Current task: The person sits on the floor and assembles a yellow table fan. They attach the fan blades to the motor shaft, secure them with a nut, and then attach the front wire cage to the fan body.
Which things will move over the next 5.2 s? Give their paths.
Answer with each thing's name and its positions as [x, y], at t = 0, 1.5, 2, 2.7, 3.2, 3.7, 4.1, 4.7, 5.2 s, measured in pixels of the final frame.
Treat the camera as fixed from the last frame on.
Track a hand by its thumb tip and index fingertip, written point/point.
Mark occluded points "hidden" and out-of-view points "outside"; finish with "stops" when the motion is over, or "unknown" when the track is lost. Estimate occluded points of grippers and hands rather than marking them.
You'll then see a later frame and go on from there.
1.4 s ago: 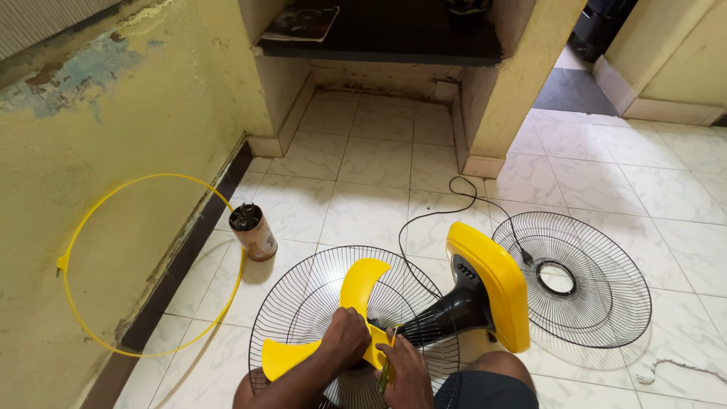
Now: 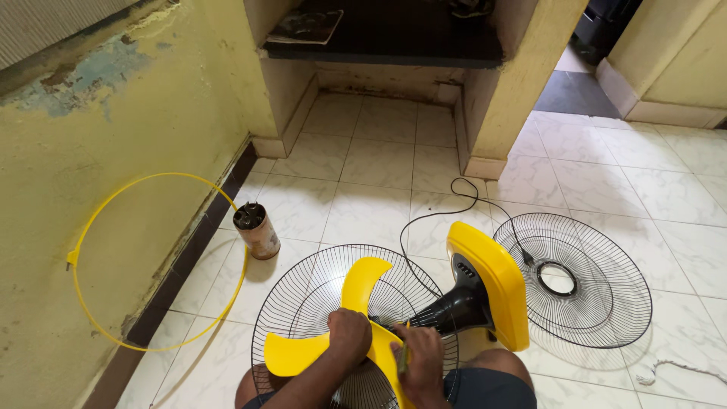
yellow three-blade fan propeller: [361, 335] [355, 331] [356, 324] [354, 321] [354, 323] [352, 321] [356, 325] stops
small green-handled screwdriver: [404, 350] [386, 361] [395, 358] [411, 333] [405, 316] outside [424, 408] stops
right hand: [391, 343]/[396, 327] [382, 373]/[377, 360] [387, 364]/[390, 356] [411, 343]/[411, 329] [403, 323]/[410, 290] outside outside stops

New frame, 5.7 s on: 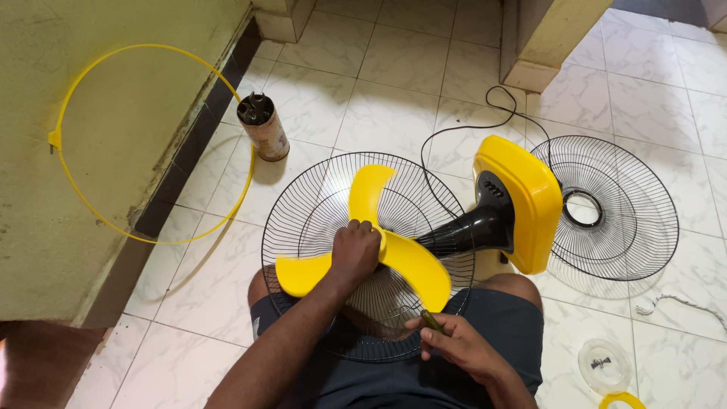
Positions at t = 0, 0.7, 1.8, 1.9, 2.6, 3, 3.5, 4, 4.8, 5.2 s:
small green-handled screwdriver: [432, 322] [426, 292] [406, 307] [407, 306] [406, 306] [430, 279] [400, 328] [403, 334] [406, 325] [418, 302]
left hand: [373, 247]/[371, 242] [371, 250]/[371, 245] [371, 261]/[368, 242] [369, 260]/[369, 240] [371, 255]/[368, 239] [369, 254]/[367, 246] [372, 248]/[370, 246] stops
right hand: [422, 329]/[408, 328] [408, 300]/[412, 275] [391, 314]/[383, 314] [392, 313]/[384, 313] [394, 311]/[385, 311] [412, 283]/[410, 275] [392, 337]/[393, 337] [387, 341]/[381, 347] [389, 331]/[383, 337] [400, 306]/[395, 306]

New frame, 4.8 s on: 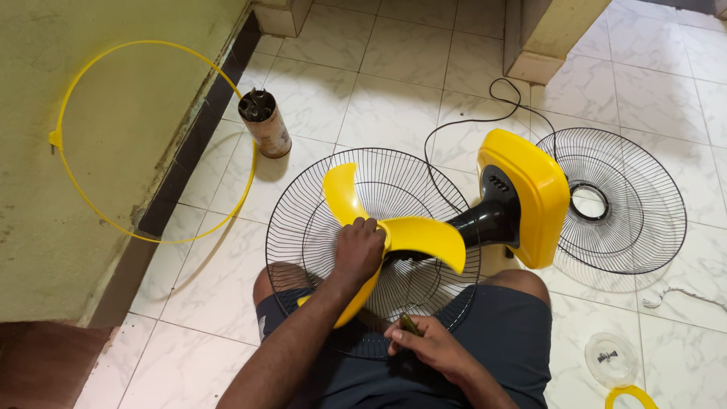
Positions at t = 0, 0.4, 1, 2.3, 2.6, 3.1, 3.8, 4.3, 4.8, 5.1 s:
black round blade nut: hidden hidden hidden hidden hidden hidden hidden [346, 248] [387, 279] [390, 284]
small green-handled screwdriver: [410, 325] [422, 301] [425, 300] [438, 286] [423, 247] [386, 240] [389, 239] [401, 247] [401, 287] [407, 287]
left hand: [378, 244]/[376, 240] [378, 243]/[376, 240] [375, 243]/[374, 240] [374, 242]/[374, 238] [372, 243]/[373, 240] [382, 253]/[373, 242] [379, 247]/[373, 239] [352, 245]/[353, 245] [379, 258]/[388, 259] [372, 267]/[383, 252]
right hand: [394, 331]/[387, 337] [404, 306]/[399, 305] [417, 311]/[421, 287] [420, 291]/[413, 285] [404, 268]/[416, 230] [379, 261]/[381, 220] [380, 262]/[382, 223] [386, 258]/[391, 239] [383, 306]/[386, 278] [391, 296]/[390, 271]

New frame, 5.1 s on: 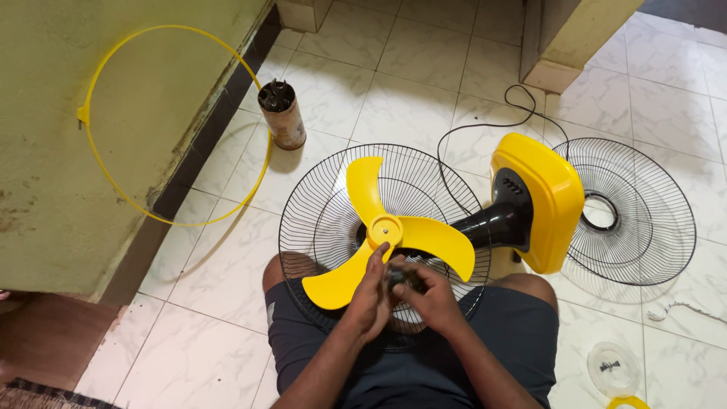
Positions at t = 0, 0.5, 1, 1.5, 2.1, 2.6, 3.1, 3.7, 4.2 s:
black round blade nut: [396, 277] [420, 258] [435, 265] [418, 293] [406, 300] [419, 245] [444, 225] [446, 262] [438, 278]
small green-handled screwdriver: [413, 281] [416, 293] [384, 291] [389, 289] hidden hidden hidden hidden [384, 279]
left hand: [380, 259]/[391, 245] [413, 304]/[413, 278] [353, 272]/[358, 277] [416, 293]/[409, 275] [409, 290]/[411, 287] [380, 275]/[373, 261] [379, 298]/[365, 280] [394, 273]/[395, 263] [408, 274]/[405, 263]
right hand: [397, 288]/[397, 265] [439, 264]/[422, 266] [458, 265]/[429, 266] [440, 277]/[406, 282] [425, 284]/[395, 292] [416, 251]/[421, 232] [433, 243]/[445, 225] [462, 262]/[444, 261] [446, 273]/[432, 272]

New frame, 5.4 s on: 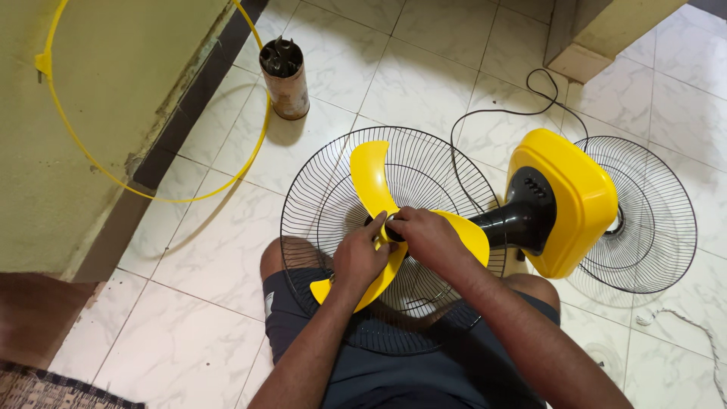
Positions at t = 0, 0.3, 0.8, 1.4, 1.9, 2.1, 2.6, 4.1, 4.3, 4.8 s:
right hand: [405, 238]/[391, 224] [401, 237]/[405, 229] [395, 244]/[393, 226] [388, 237]/[397, 224] [382, 226]/[402, 226] [387, 238]/[390, 225] [390, 240]/[394, 226] [385, 234]/[399, 231] [389, 241]/[394, 236] [386, 242]/[396, 231]

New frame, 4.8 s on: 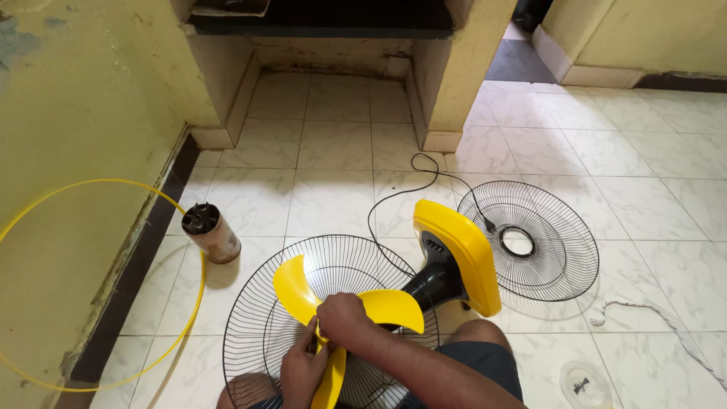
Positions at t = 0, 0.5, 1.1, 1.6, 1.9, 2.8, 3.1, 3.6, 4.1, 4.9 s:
black round blade nut: [324, 328] [323, 325] [323, 323] [321, 322] [322, 324] [321, 328] [331, 315] [330, 320] [338, 317] [332, 316]
small green-handled screwdriver: hidden hidden hidden hidden hidden hidden hidden [364, 333] [355, 318] [348, 315]
left hand: [332, 342]/[314, 317] [330, 342]/[311, 316] [332, 341]/[309, 315] [326, 340]/[307, 314] [328, 341]/[307, 315] [309, 343]/[304, 326] [298, 326]/[303, 311] [321, 321]/[320, 307] [328, 336]/[332, 318] [341, 322]/[325, 313]
right hand: [328, 337]/[334, 323] [326, 330]/[334, 319] [325, 335]/[336, 322] [328, 341]/[326, 326] [319, 323]/[330, 314] [327, 335]/[326, 323] [334, 364]/[333, 336] [363, 331]/[354, 316] [336, 342]/[343, 285] [332, 341]/[343, 282]

